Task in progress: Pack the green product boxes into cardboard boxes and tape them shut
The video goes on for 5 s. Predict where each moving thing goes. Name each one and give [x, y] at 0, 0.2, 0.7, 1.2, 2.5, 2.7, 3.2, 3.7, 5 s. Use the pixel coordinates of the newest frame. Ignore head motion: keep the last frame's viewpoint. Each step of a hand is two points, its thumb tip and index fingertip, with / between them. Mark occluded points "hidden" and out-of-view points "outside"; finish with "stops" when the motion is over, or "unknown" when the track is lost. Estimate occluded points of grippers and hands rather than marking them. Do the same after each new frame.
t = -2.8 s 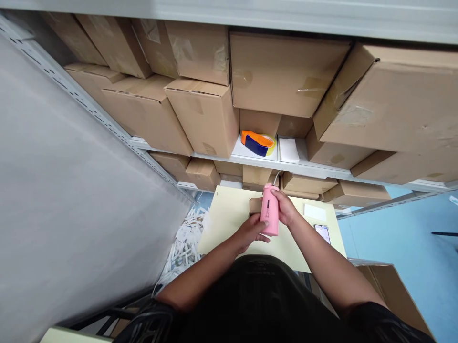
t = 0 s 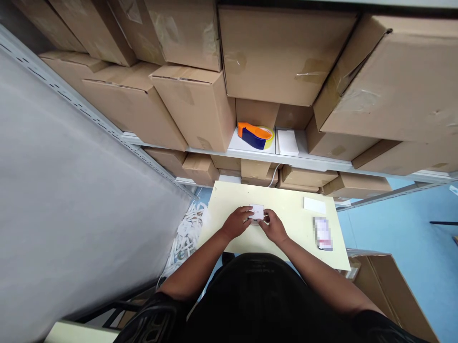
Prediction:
green product box with white top: [257, 214] [257, 214] [254, 214] [229, 191] stops
orange and blue tape dispenser: [255, 136] [255, 136] [255, 136] [255, 136] [273, 208] [279, 228] [285, 232] [290, 233] [290, 233]
left hand: [250, 219]/[254, 215] [250, 223]/[255, 218] [253, 227]/[249, 213] [227, 200]/[227, 192] [211, 241]/[215, 240] [213, 246]/[217, 244] [228, 275]/[230, 272] [230, 329]/[231, 316] unknown
right hand: [260, 220]/[262, 213] [261, 219]/[263, 214] [256, 227]/[256, 214] [231, 203]/[231, 193] [274, 219]/[277, 216] [280, 236]/[282, 235] [289, 244]/[287, 235] [273, 263]/[270, 258] outside

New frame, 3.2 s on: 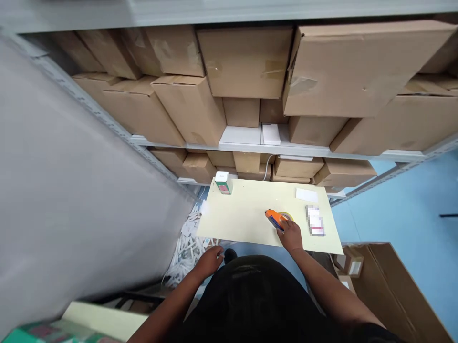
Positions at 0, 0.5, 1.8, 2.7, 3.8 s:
left hand: [222, 256]/[224, 255] [222, 302]/[224, 292] unknown
right hand: [280, 229]/[278, 221] [263, 244]/[261, 241] outside outside outside/[202, 333]

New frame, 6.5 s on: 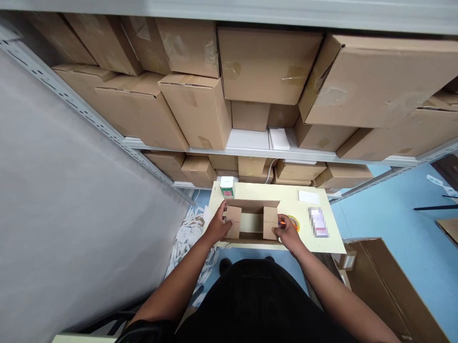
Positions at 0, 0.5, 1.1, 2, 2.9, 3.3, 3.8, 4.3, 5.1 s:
orange and blue tape dispenser: [292, 224] [292, 224] [292, 224] [292, 224] [294, 224] [267, 219] [254, 221] [258, 219] [256, 225]
cardboard shipping box with white label: [251, 221] [251, 224] [246, 226] [249, 221] [252, 224] [250, 225] [249, 227] [251, 228] [254, 231]
left hand: [231, 220]/[227, 199] [228, 221]/[232, 212] [228, 227]/[227, 219] [231, 222]/[232, 212] [240, 225]/[247, 219] [244, 225]/[247, 223] [240, 215]/[240, 218] [224, 215]/[225, 217] [235, 227]/[233, 215]

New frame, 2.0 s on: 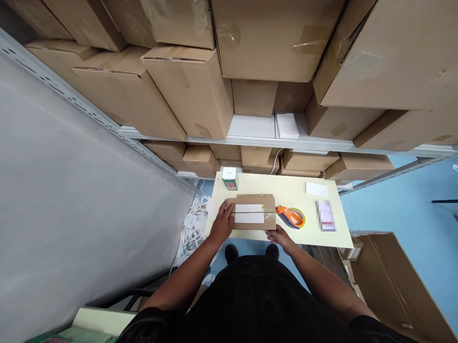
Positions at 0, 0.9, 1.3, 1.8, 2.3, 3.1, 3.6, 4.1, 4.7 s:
orange and blue tape dispenser: [291, 217] [298, 218] [264, 217] [247, 219] [251, 217] [251, 220] [262, 217] [323, 228] [314, 225]
cardboard shipping box with white label: [251, 213] [254, 217] [252, 218] [251, 221] [253, 222] [256, 226] [258, 223] [268, 220] [268, 219]
left hand: [232, 214]/[233, 204] [242, 218]/[250, 212] [246, 218]/[249, 216] [242, 208]/[242, 211] [225, 208]/[227, 209] [237, 219]/[235, 207] [252, 233]/[245, 210] stops
right hand: [267, 232]/[267, 228] [297, 221]/[299, 224] [270, 211]/[274, 220] [252, 215]/[260, 219] [253, 212]/[264, 216] [250, 216]/[263, 217] [256, 216]/[269, 215] [313, 225]/[324, 229] unknown

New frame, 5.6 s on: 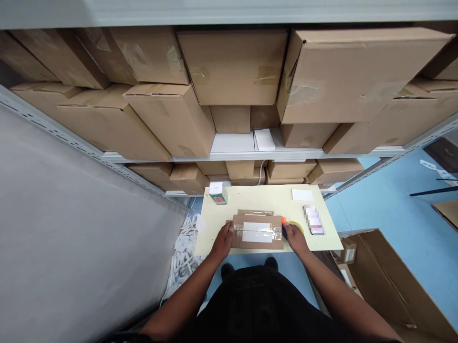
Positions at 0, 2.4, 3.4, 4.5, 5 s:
cardboard shipping box with white label: [257, 231] [250, 240] [247, 305] hidden hidden
left hand: [233, 229]/[234, 222] [233, 249]/[233, 237] [223, 336]/[221, 323] unknown

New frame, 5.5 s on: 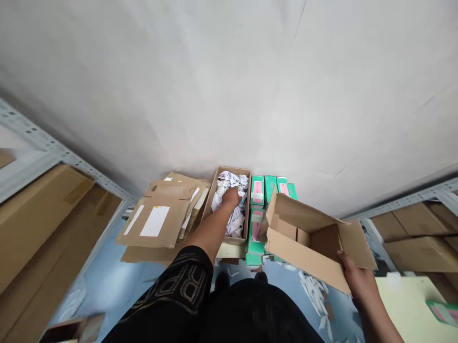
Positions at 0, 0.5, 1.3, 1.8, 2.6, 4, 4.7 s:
green product box with white top: [444, 313] [444, 313] [444, 313] [444, 313] [444, 313] [448, 296] outside
cardboard shipping box with white label: [311, 242] [296, 239] [304, 248] [376, 303] outside outside outside
small white and blue packet: hidden [230, 178] [274, 233] [274, 233] [274, 233] [274, 233] hidden
left hand: [241, 198]/[238, 192] [228, 179]/[225, 172] [266, 216]/[268, 196] [343, 274]/[334, 259] outside/[456, 328] outside outside
right hand: [341, 250]/[342, 244] [327, 249]/[326, 247] [346, 270]/[343, 265] outside/[406, 341] outside outside outside

